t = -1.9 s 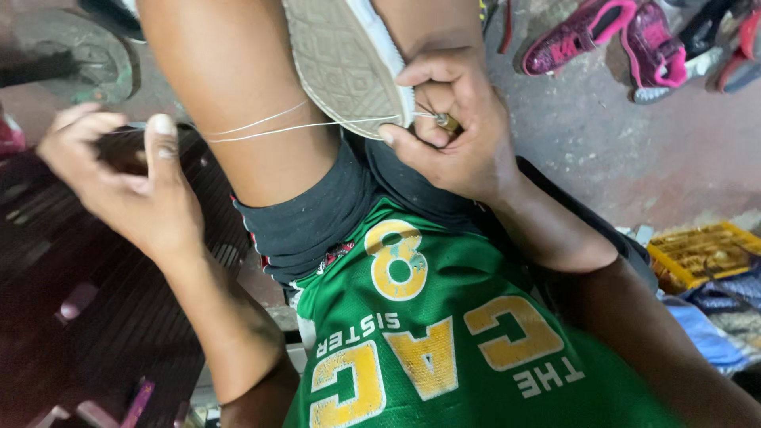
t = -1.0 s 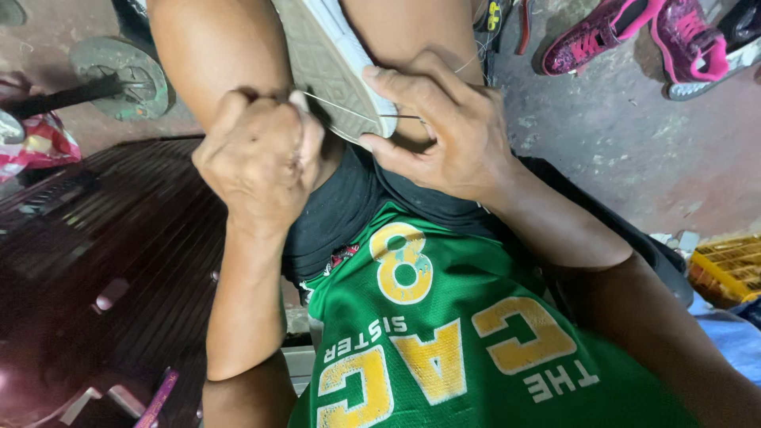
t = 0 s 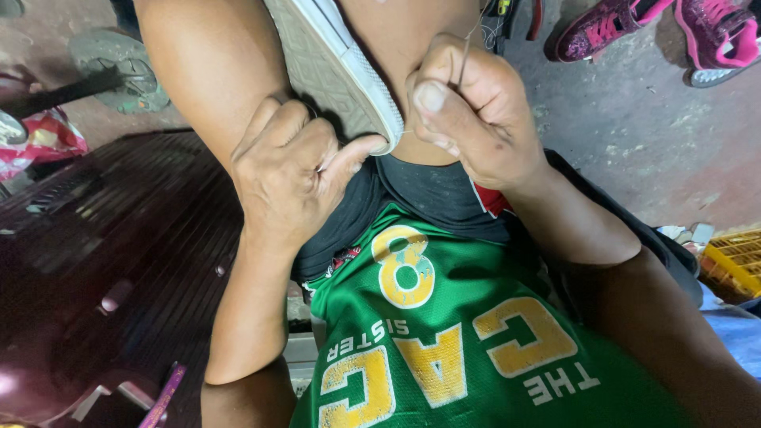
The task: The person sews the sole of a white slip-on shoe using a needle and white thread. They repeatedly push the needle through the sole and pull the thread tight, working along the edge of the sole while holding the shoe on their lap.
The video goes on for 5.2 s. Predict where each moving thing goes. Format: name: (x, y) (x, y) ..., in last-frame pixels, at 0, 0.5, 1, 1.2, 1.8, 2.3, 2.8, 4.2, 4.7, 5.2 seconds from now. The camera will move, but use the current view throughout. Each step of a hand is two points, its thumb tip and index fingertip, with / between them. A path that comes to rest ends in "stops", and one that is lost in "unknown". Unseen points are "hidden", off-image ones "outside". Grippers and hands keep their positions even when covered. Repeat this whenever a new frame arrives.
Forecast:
white slip-on shoe: (333, 69) (343, 72) (346, 73) (340, 76) (345, 72) (335, 44) (332, 45) (333, 56) (337, 47) (365, 42)
brass-handled sewing awl needle: (461, 74) (570, 68) (476, 155) (468, 156) (477, 156) (475, 110) (480, 89) (458, 70) (477, 84) (506, 84)
white thread: (407, 131) (367, 136) (332, 124) (332, 124) (332, 124) (332, 124) (332, 124) (332, 124) (332, 124) (350, 106)
left hand: (381, 143)/(322, 158) (302, 137)/(229, 128) (395, 162)/(291, 65) (394, 153)/(287, 61) (398, 159)/(298, 67) (409, 135)/(314, 52) (408, 132)/(315, 53) (400, 130)/(295, 47) (275, 137)/(197, 97) (320, 161)/(322, 158)
right hand: (432, 90)/(446, 116) (629, 1)/(572, 10) (429, 143)/(407, 120) (422, 145)/(398, 125) (440, 146)/(410, 122) (440, 115)/(419, 100) (435, 99)/(426, 93) (412, 98)/(424, 92) (445, 77)/(454, 79) (476, 75)/(489, 73)

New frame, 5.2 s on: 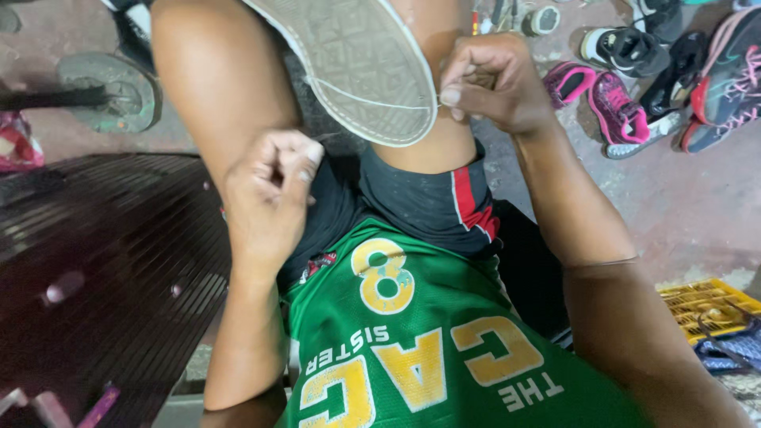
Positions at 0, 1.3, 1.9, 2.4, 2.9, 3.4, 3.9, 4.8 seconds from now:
white slip-on shoe: (357, 62) (347, 90) (346, 91) (344, 99) (339, 99) (339, 83) (339, 80) (353, 77)
brass-handled sewing awl needle: (466, 105) (458, 122) (437, 138) (424, 144) (409, 139) (429, 110) (484, 111) (427, 142)
white thread: (345, 95) (318, 165) (359, 138) (367, 146) (364, 142) (373, 129) (407, 125) (384, 135)
left hand: (309, 150)/(312, 149) (275, 181)/(268, 179) (344, 146)/(349, 131) (365, 151)/(360, 141) (355, 147)/(343, 143) (367, 134)/(349, 127) (391, 138)/(327, 90) (368, 145)/(366, 112)
right hand: (444, 95)/(453, 96) (429, 130)/(425, 124) (412, 141)/(411, 132) (411, 142)/(405, 137) (399, 147)/(405, 133) (398, 134)/(448, 116) (454, 108)/(498, 112) (415, 150)/(422, 134)

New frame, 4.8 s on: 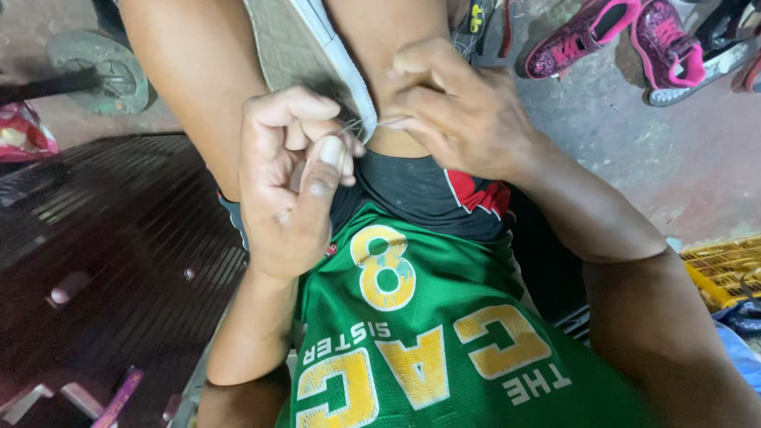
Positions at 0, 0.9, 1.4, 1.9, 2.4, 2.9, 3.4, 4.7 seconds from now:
white slip-on shoe: (312, 57) (293, 62) (295, 54) (306, 72) (310, 71) (309, 57) (301, 50) (298, 44)
brass-handled sewing awl needle: (419, 121) (429, 126) (434, 128) (445, 120) (410, 133) (410, 122) (395, 123) (386, 105)
white thread: (357, 126) (409, 109) (390, 140) (376, 115) (340, 129) (334, 119) (261, 146) (329, 113)
left hand: (340, 138)/(332, 100) (406, 156)/(341, 64) (400, 140)/(327, 67) (325, 136)/(304, 127) (306, 162)/(295, 156) (323, 135)/(288, 134) (185, 146)/(145, 199) (307, 110)/(281, 154)

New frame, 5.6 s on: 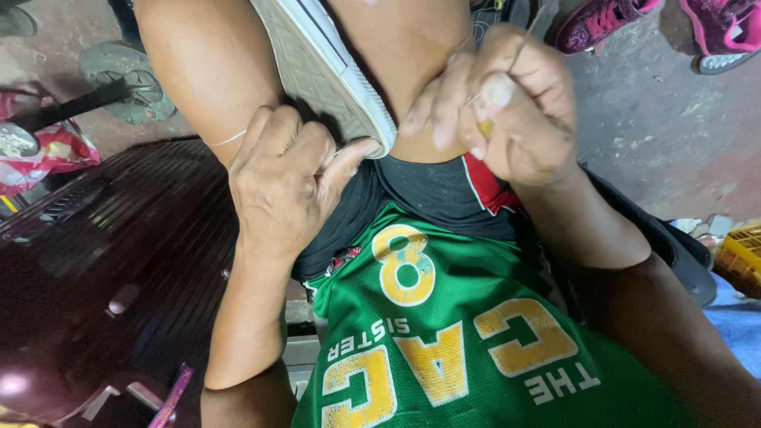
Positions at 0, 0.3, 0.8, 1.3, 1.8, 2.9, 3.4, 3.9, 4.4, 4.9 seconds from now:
white slip-on shoe: (327, 71) (326, 69) (332, 79) (333, 64) (327, 68) (327, 52) (323, 54) (321, 58) (331, 80) (341, 62)
brass-handled sewing awl needle: (493, 107) (455, 63) (543, 70) (465, 157) (461, 164) (474, 90) (459, 77) (446, 81) (450, 95) (443, 91)
white thread: (398, 131) (401, 126) (434, 102) (354, 140) (345, 144) (355, 124) (346, 125) (343, 127) (291, 155) (335, 166)
left hand: (374, 147)/(321, 158) (365, 145)/(301, 161) (405, 152)/(319, 128) (389, 155)/(316, 123) (383, 158)/(314, 128) (405, 137)/(326, 92) (404, 141)/(325, 98) (396, 146)/(320, 101) (196, 162)/(216, 179) (333, 180)/(305, 167)
right hand: (487, 85)/(479, 98) (421, 82)/(438, 108) (563, 24)/(513, 41) (427, 146)/(396, 124) (425, 155)/(390, 131) (429, 101)/(422, 100) (416, 102)/(410, 96) (408, 107)/(411, 101) (407, 115)/(418, 119) (425, 101)/(422, 102)

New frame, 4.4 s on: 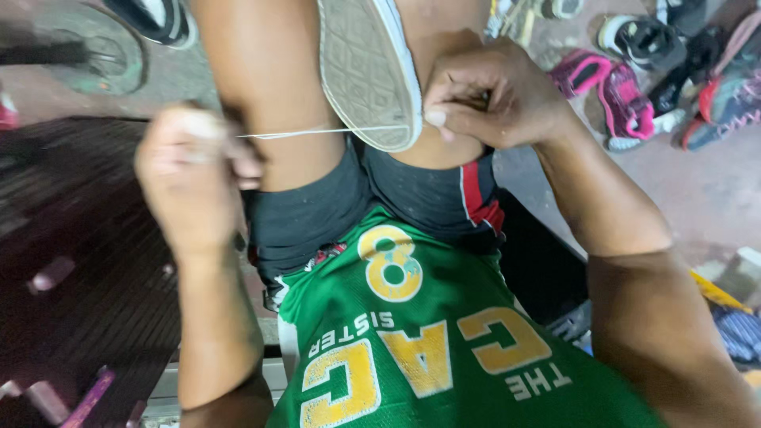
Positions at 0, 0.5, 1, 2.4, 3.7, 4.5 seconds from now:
white slip-on shoe: (369, 69) (378, 57) (375, 63) (369, 63) (388, 59) (370, 60)
brass-handled sewing awl needle: (472, 102) (464, 100) (465, 118) (462, 108) (499, 157) hidden
white thread: (315, 131) (356, 148) (370, 133) (380, 121) (418, 143) (458, 124)
left hand: (221, 115)/(232, 140) (350, 162)/(328, 144) (332, 129)/(347, 128) (422, 139)/(377, 104) (418, 149)/(445, 98) (441, 164)/(436, 72)
right hand: (430, 113)/(440, 119) (445, 106)/(443, 106) (436, 117)/(437, 112) (427, 121)/(479, 110) (455, 159)/(461, 153) unknown

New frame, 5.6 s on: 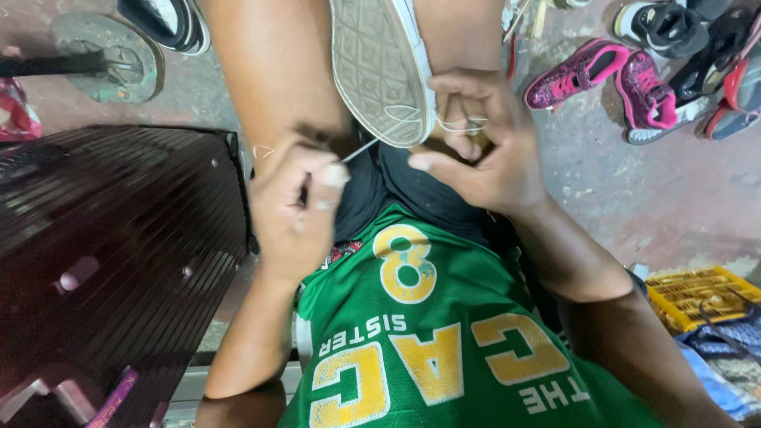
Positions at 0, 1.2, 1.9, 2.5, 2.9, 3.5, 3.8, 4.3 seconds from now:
white slip-on shoe: (383, 65) (375, 56) (392, 60) (386, 59) (391, 58) (390, 46) (412, 54) (418, 70)
brass-handled sewing awl needle: (474, 128) (460, 114) (465, 113) (472, 113) (547, 112) (520, 79) (548, 76) (568, 102)
white thread: (380, 137) (312, 121) (404, 115) (377, 110) (477, 101) (406, 98) (464, 89) (477, 102)
left hand: (338, 165)/(333, 164) (190, 116)/(168, 153) (390, 119)/(349, 149) (353, 92)/(331, 117) (410, 125)/(368, 121) (421, 112)/(355, 97) (445, 105)/(401, 68) (460, 147)/(405, 90)
right hand: (420, 154)/(447, 87) (400, 126)/(436, 73) (407, 152)/(454, 53) (418, 144)/(452, 80) (542, 93)/(531, 100) (533, 30)/(517, 61) (584, 18)/(551, 45) (604, 77)/(580, 53)

